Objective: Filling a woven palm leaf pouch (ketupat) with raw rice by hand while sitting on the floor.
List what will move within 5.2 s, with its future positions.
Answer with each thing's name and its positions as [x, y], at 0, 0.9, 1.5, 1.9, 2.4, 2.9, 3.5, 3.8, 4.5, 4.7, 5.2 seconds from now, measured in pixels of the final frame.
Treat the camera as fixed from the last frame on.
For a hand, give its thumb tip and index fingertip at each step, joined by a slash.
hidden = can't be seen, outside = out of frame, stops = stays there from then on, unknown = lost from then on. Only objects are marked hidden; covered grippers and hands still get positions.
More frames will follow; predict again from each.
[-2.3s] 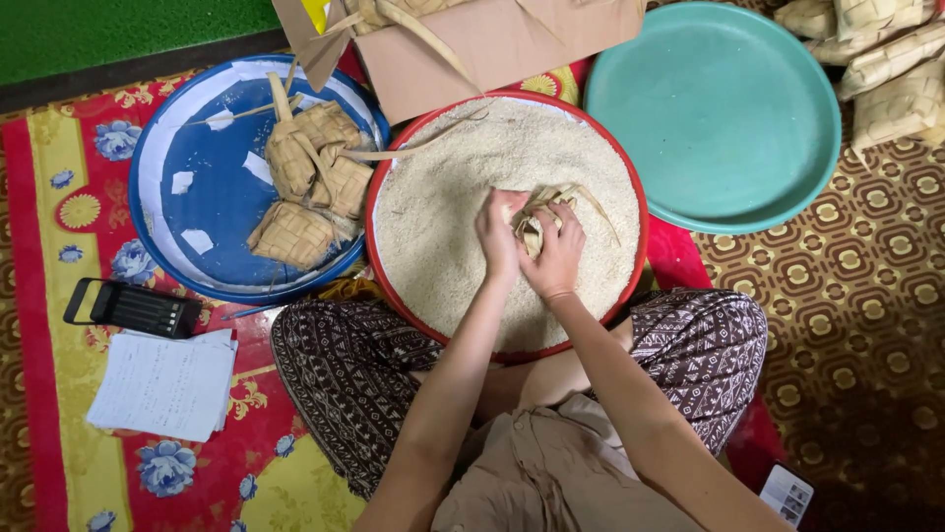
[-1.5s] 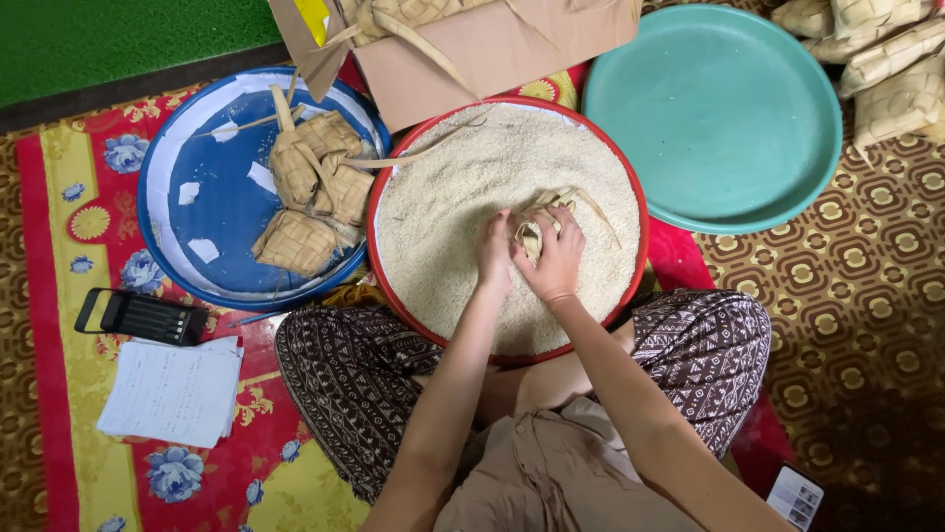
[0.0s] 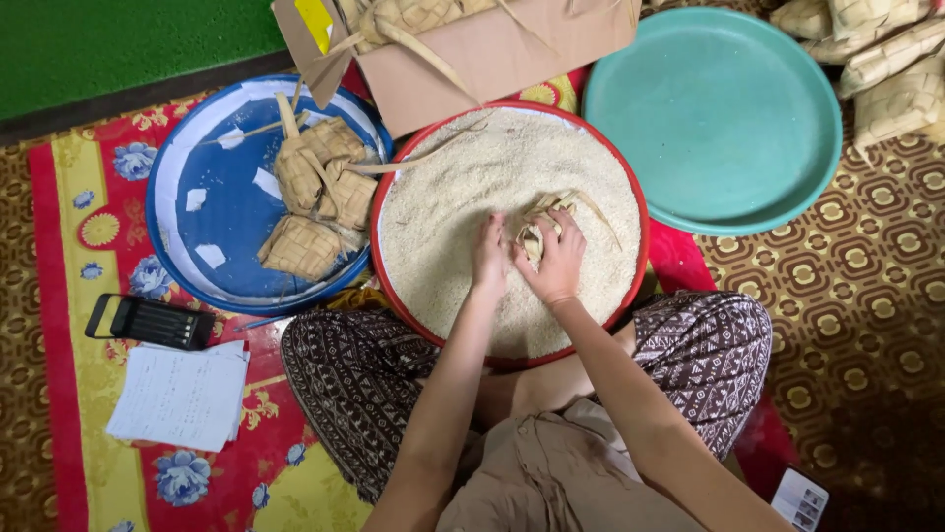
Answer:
left hand: [497, 210]/[505, 206] [526, 211]/[546, 210] [512, 234]/[509, 224] [474, 236]/[487, 228] [501, 204]/[534, 207] [528, 216]/[550, 218] [505, 221]/[507, 216] [491, 227]/[503, 224] [483, 198]/[512, 204] [527, 199]/[552, 204] [485, 203]/[503, 202]

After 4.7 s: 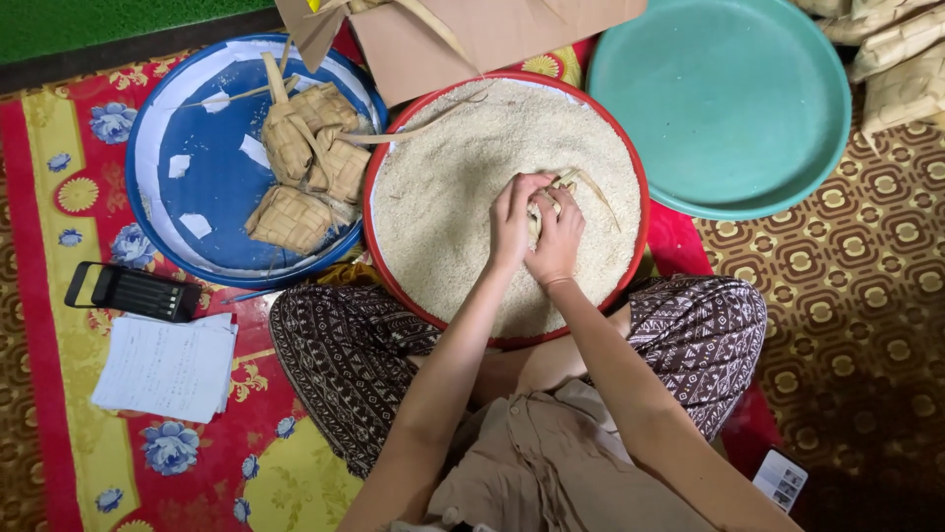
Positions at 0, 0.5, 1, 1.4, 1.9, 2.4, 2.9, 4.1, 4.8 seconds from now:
left hand: [525, 173]/[551, 179] [481, 176]/[500, 175] [463, 209]/[473, 217] [480, 174]/[505, 178] [508, 180]/[523, 181] [494, 197]/[495, 195] [508, 244]/[485, 218] [503, 205]/[489, 177] [496, 214]/[489, 177]

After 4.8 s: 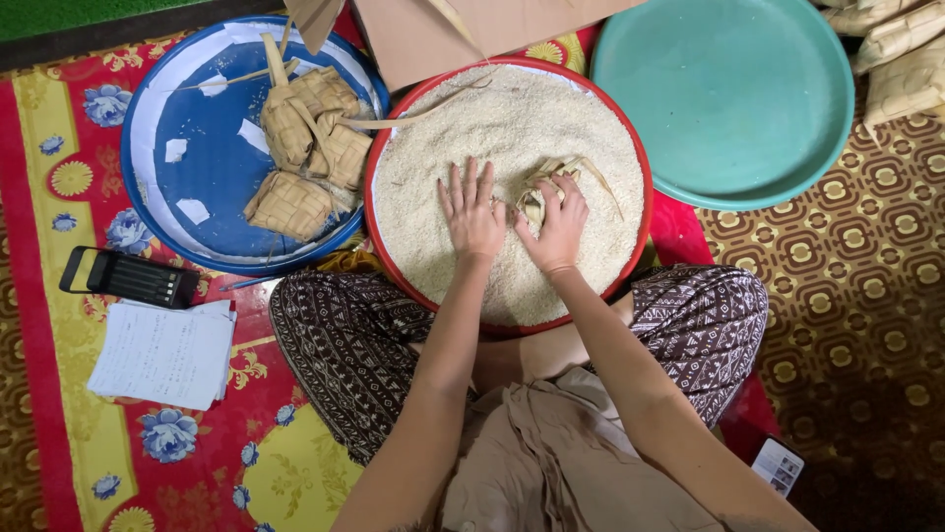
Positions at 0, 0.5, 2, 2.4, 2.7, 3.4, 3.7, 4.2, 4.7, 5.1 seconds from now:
left hand: [496, 200]/[489, 162] [493, 197]/[495, 177] [499, 194]/[491, 195] [500, 194]/[490, 196] [497, 196]/[490, 198] [501, 196]/[492, 199] [506, 193]/[490, 197] [454, 172]/[483, 171] [508, 137]/[544, 153] [482, 149]/[504, 155]

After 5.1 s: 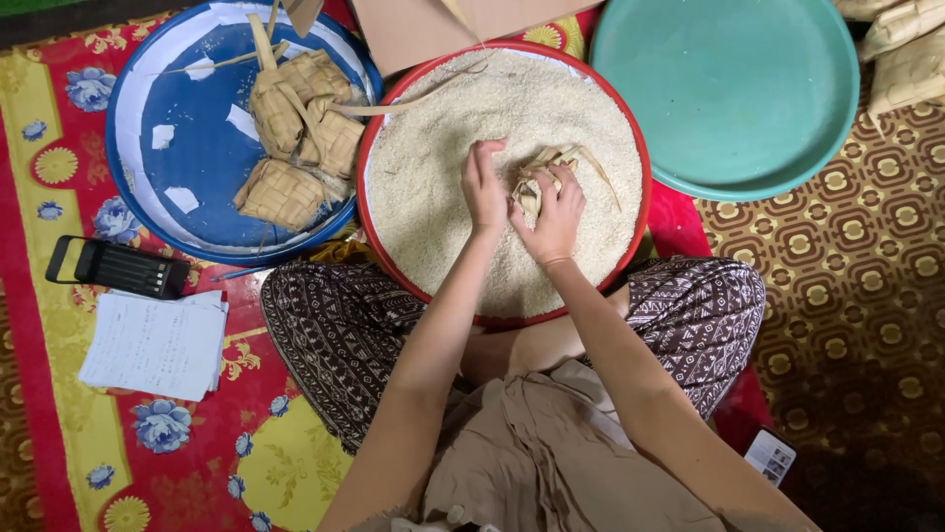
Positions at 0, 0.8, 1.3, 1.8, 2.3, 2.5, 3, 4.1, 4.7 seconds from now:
left hand: [482, 143]/[504, 149] [504, 122]/[541, 145] [497, 169]/[456, 144] [741, 366]/[688, 405] [672, 324]/[637, 307] [752, 415]/[706, 413] [642, 314]/[642, 305] [594, 345]/[601, 324] [614, 326]/[630, 311]

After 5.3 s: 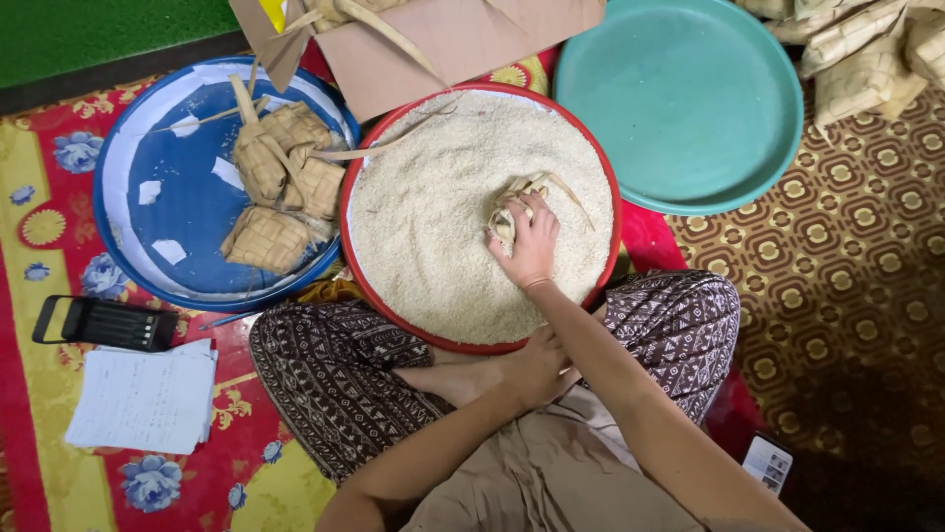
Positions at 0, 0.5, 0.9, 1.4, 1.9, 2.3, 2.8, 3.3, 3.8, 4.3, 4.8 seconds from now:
left hand: [589, 367]/[591, 354] [445, 223]/[449, 221] [430, 207]/[445, 196] [480, 169]/[508, 187] [466, 193]/[482, 188] [442, 176]/[459, 185] [513, 181]/[530, 191] [456, 199]/[475, 194] [457, 197]/[479, 191] [495, 166]/[527, 187] [468, 197]/[485, 192]

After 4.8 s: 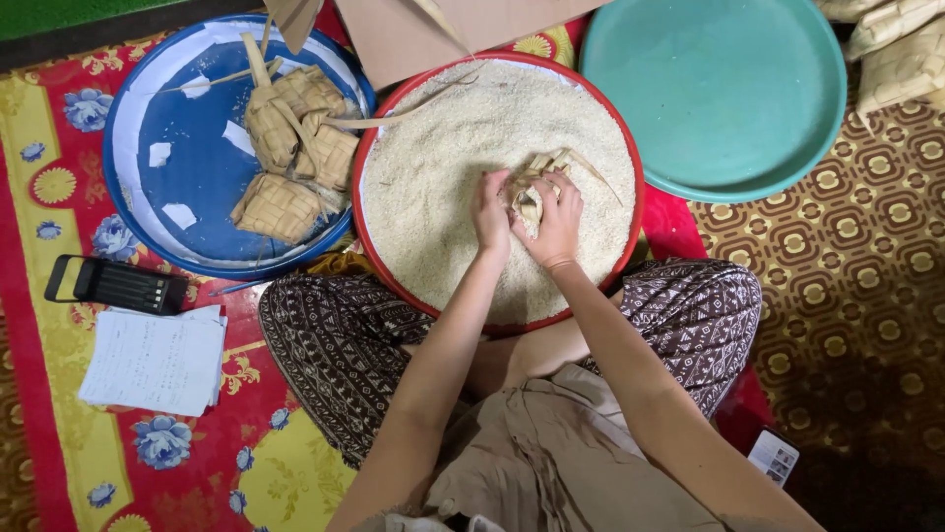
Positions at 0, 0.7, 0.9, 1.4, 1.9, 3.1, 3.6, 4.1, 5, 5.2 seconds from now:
left hand: [492, 174]/[510, 170] [518, 151]/[543, 159] [483, 164]/[489, 166] [458, 155]/[478, 170] [536, 164]/[543, 177] [512, 172]/[521, 176] [474, 177]/[487, 180] [512, 173]/[514, 169] [527, 166]/[552, 169] [503, 167]/[510, 165]

